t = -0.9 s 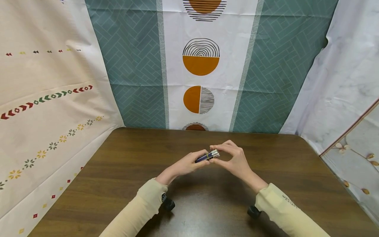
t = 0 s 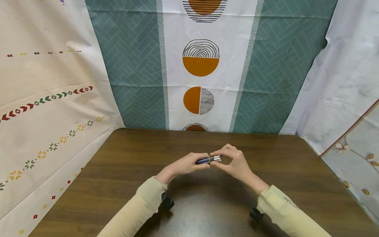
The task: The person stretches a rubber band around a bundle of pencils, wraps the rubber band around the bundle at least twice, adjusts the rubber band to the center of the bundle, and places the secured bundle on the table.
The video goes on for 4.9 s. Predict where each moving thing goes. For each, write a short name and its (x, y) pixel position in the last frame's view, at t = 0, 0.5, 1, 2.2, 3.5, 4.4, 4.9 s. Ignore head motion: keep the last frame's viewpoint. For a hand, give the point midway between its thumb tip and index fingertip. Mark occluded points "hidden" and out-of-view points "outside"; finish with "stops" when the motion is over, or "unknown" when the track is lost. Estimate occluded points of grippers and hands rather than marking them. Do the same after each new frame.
bundle of blue striped pencils: (205, 161) (205, 165) (206, 164) (207, 162) (212, 164) stops
yellow rubber band: (210, 159) (211, 164) (214, 163) (217, 162) (221, 164) stops
left hand: (209, 167) (207, 172) (202, 173) (199, 169) (205, 168) (205, 167) (208, 166)
right hand: (211, 159) (213, 164) (217, 164) (217, 164) (216, 164) (217, 168) (215, 164)

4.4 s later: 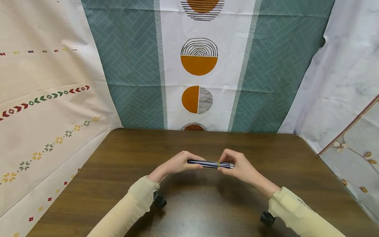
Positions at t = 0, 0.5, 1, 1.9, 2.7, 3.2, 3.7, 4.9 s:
bundle of blue striped pencils: (210, 164) (212, 163) (212, 162) (214, 162) (213, 163) (213, 160) (213, 156) (214, 160)
yellow rubber band: (219, 165) (220, 163) (220, 162) (219, 163) (216, 164) (217, 161) (213, 156) (217, 160)
left hand: (204, 167) (207, 165) (208, 165) (209, 165) (210, 166) (210, 164) (201, 157) (197, 158)
right hand: (216, 168) (214, 163) (219, 164) (214, 164) (211, 166) (214, 163) (223, 158) (228, 163)

